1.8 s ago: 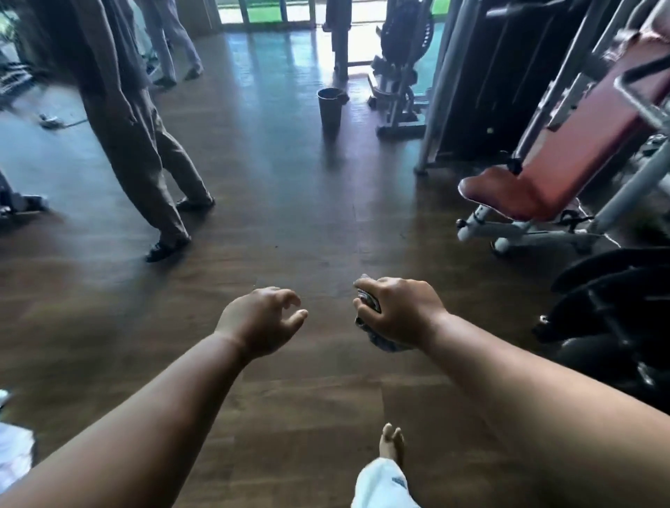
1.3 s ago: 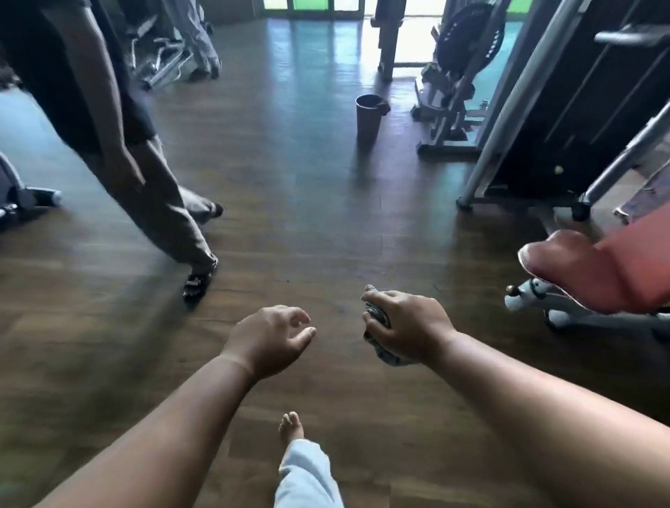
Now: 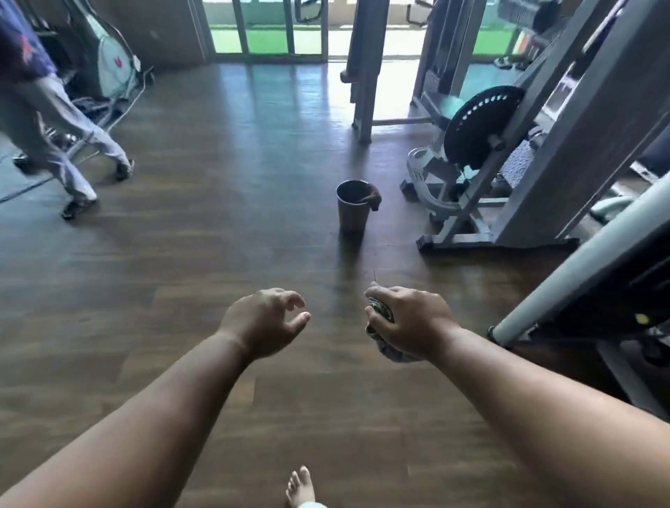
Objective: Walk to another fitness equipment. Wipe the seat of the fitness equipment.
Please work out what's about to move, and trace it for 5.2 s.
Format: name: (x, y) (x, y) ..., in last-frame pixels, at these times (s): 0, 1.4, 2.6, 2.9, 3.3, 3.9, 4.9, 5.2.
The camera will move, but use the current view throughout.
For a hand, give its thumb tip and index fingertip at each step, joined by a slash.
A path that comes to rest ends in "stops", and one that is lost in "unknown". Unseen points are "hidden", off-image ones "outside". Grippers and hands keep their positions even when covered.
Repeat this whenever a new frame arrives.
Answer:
grey cleaning cloth: (385, 327) (327, 90) (369, 48) (402, 59) (435, 76) (449, 111) (444, 105) (456, 116)
left hand: (307, 307)/(302, 301) (303, 79)/(302, 82) (360, 37)/(361, 41) (394, 45)/(397, 48) (431, 66)/(432, 69) (440, 99)/(447, 100) stops
right hand: (364, 304)/(364, 287) (322, 76)/(325, 79) (370, 39)/(373, 44) (403, 51)/(407, 55) (440, 70)/(442, 76) (451, 108)/(461, 112) (441, 102)/(450, 106) (458, 112)/(469, 115)

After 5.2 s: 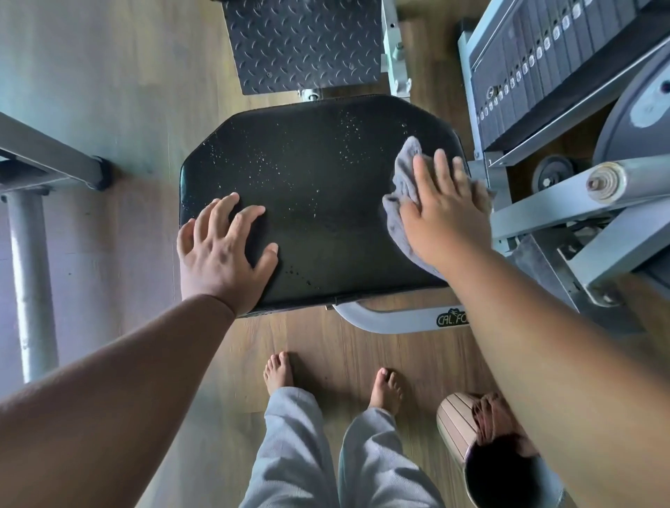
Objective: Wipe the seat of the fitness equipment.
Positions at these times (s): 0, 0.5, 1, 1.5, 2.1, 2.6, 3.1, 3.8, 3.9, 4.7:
grey cleaning cloth: (411, 205) (423, 200) (404, 219) (396, 207) (392, 167) (334, 158) (345, 167) (387, 148) (358, 122) (228, 181)
left hand: (270, 245)/(258, 211) (269, 245)/(256, 211) (270, 244)/(257, 212) (278, 212)/(252, 173) (288, 193)/(260, 157) (288, 192)/(260, 157) (286, 191)/(259, 157) (285, 190)/(258, 157) (285, 190)/(258, 157) (193, 194)/(174, 163)
right hand: (403, 194)/(416, 156) (425, 194)/(436, 151) (405, 215)/(408, 175) (400, 211)/(398, 172) (397, 171)/(388, 138) (346, 162)/(328, 131) (353, 171)/(336, 139) (385, 143)/(383, 108) (356, 121)/(358, 87) (210, 160)/(208, 127)

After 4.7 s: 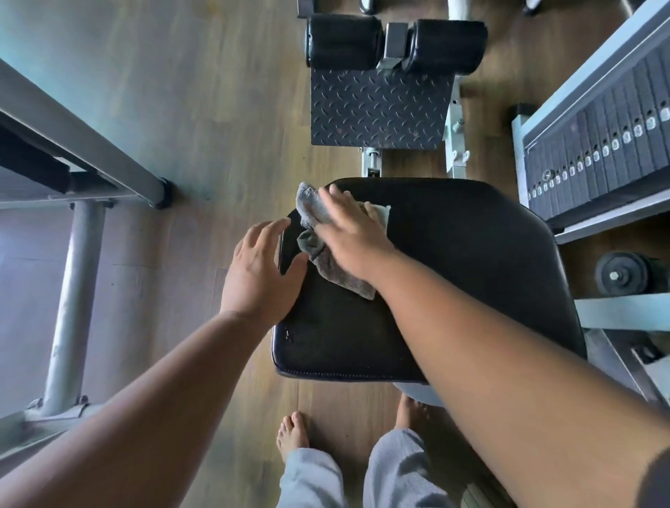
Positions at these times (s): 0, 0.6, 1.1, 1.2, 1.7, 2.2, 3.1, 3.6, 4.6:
grey cleaning cloth: (330, 243) (390, 204) (401, 200) (354, 197) (388, 205) (372, 193) (343, 307) (340, 279) (437, 357)
left hand: (301, 254)/(287, 221) (437, 208)/(433, 176) (414, 212)/(398, 175) (372, 203)/(352, 171) (391, 209)/(382, 175) (387, 197)/(377, 166) (365, 323)/(360, 284) (353, 282)/(353, 242) (447, 377)/(444, 341)
right hand: (321, 223)/(319, 191) (468, 234)/(460, 207) (470, 236)/(461, 206) (469, 234)/(461, 205) (469, 235)/(461, 206) (471, 234)/(462, 205) (470, 272)/(458, 240) (482, 318)/(475, 276) (487, 312)/(469, 293)

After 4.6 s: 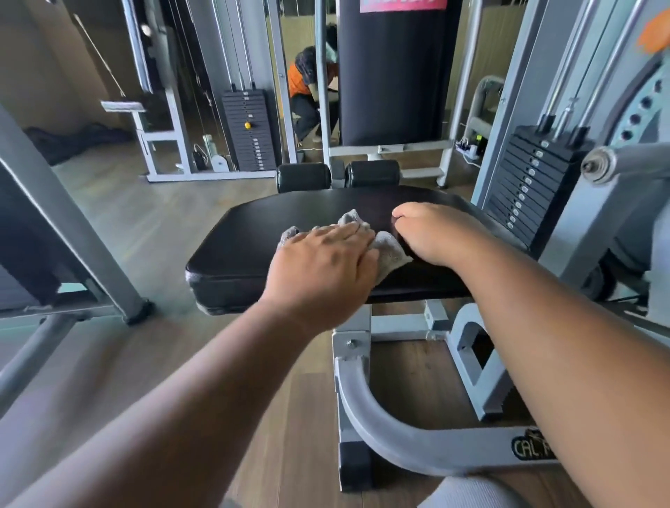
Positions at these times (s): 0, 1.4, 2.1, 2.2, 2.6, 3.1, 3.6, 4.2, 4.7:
grey cleaning cloth: (361, 243) (426, 246) (421, 254) (464, 245) (326, 249) (284, 255) (220, 259) (244, 262) (362, 229)
left hand: (371, 249)/(369, 237) (244, 220)/(259, 237) (249, 227)/(251, 243) (248, 226)/(249, 243) (239, 212)/(260, 234) (314, 259)/(295, 243) (234, 238)/(234, 245) (258, 236)/(252, 221) (373, 178)/(383, 184)
right hand: (408, 220)/(396, 226) (400, 281)/(395, 239) (417, 273)/(408, 242) (465, 262)/(456, 237) (276, 283)/(280, 265) (345, 223)/(335, 223) (345, 227)/(344, 239) (346, 222)/(337, 215) (401, 183)/(390, 172)

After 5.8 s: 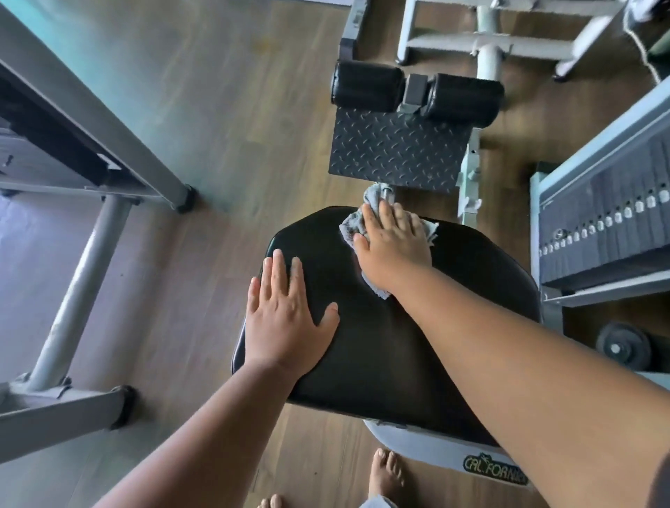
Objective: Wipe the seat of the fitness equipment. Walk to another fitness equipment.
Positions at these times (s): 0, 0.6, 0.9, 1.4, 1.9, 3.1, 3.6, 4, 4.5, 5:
grey cleaning cloth: (377, 230) (273, 330) (277, 410) hidden hidden hidden hidden hidden hidden hidden
left hand: (328, 297)/(294, 254) (234, 367)/(247, 348) (209, 442)/(213, 414) unknown
right hand: (360, 230)/(369, 200) (265, 365)/(257, 322) (265, 449)/(264, 402) unknown

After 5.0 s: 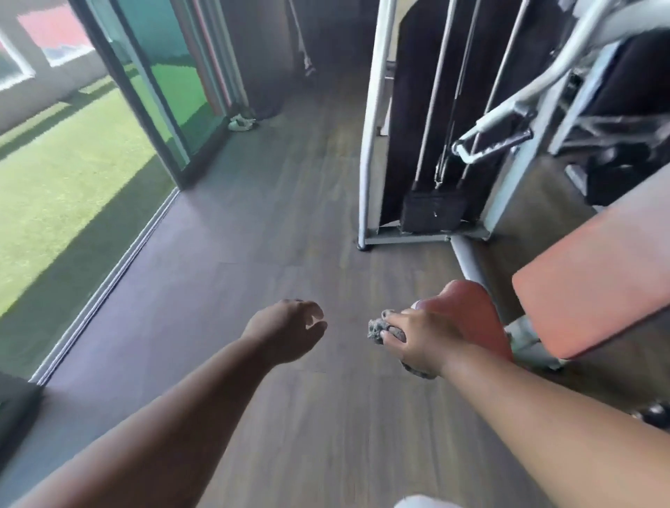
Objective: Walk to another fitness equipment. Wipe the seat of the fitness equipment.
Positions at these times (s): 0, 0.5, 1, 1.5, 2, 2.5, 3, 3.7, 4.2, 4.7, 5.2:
grey cleaning cloth: (389, 335) (473, 317) (474, 332) (492, 355) (500, 338) (494, 340) (495, 342) (469, 331) (467, 336) (467, 318) (471, 316)
left hand: (326, 320)/(323, 316) (438, 278)/(438, 279) (455, 284)/(459, 285) (445, 318)/(451, 302) (446, 324)/(452, 305) (445, 323)/(452, 306) (446, 324)/(452, 306) (446, 322)/(451, 305) (444, 317)/(451, 306) stops
right hand: (384, 328)/(391, 327) (474, 305)/(482, 315) (479, 325)/(484, 339) (493, 349)/(499, 356) (496, 332)/(510, 329) (488, 331)/(497, 327) (495, 333)/(501, 329) (466, 332)/(476, 324) (462, 337)/(473, 328) (468, 318)/(476, 309) (470, 316)/(478, 307)

